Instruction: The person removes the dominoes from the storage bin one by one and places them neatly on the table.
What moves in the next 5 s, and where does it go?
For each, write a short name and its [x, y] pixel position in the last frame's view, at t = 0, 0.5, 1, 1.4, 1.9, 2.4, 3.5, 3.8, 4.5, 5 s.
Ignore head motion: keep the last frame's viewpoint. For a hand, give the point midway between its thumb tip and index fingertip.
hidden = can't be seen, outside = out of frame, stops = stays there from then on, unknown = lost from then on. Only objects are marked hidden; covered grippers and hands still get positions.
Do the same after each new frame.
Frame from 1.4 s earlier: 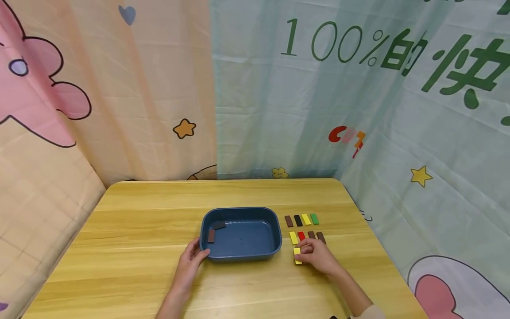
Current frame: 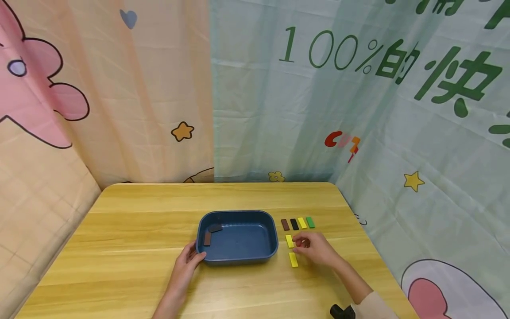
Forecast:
right hand: [291, 248] [282, 240] [270, 232] [258, 229] [238, 225] [218, 227] [214, 241] [216, 241] [218, 233] [221, 230]

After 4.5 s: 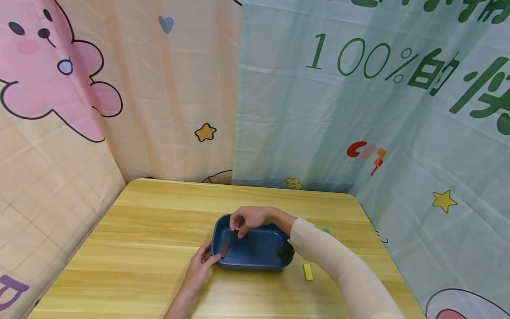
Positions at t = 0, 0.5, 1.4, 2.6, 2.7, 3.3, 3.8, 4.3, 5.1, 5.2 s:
black domino: [236, 232] [239, 230] [246, 222] [267, 227] [268, 227] [278, 227] [288, 235] [300, 246] [318, 263] [320, 266]
right hand: [233, 236] [237, 232] [243, 223] [264, 221] [265, 221] [277, 223] [286, 231] [299, 240] [316, 257] [318, 259]

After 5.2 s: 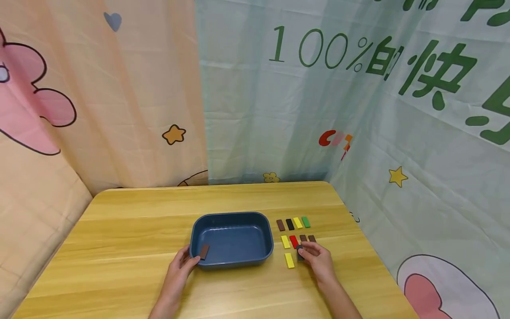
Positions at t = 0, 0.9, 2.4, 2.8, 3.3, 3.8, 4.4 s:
right hand: [298, 248] [297, 257] [275, 232] [253, 225] [231, 223] [208, 231] [202, 250]

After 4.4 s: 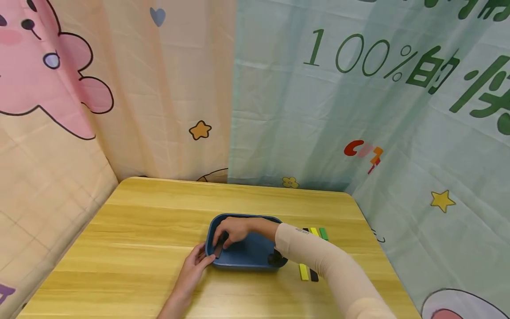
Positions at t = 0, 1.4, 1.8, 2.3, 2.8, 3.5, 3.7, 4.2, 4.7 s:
brown domino: [218, 249] [223, 234] [232, 221] [252, 221] [266, 222] [290, 230] [297, 234] [314, 247] [324, 265]
right hand: [216, 249] [223, 236] [233, 224] [251, 223] [265, 226] [288, 233] [295, 235] [311, 249] [323, 270]

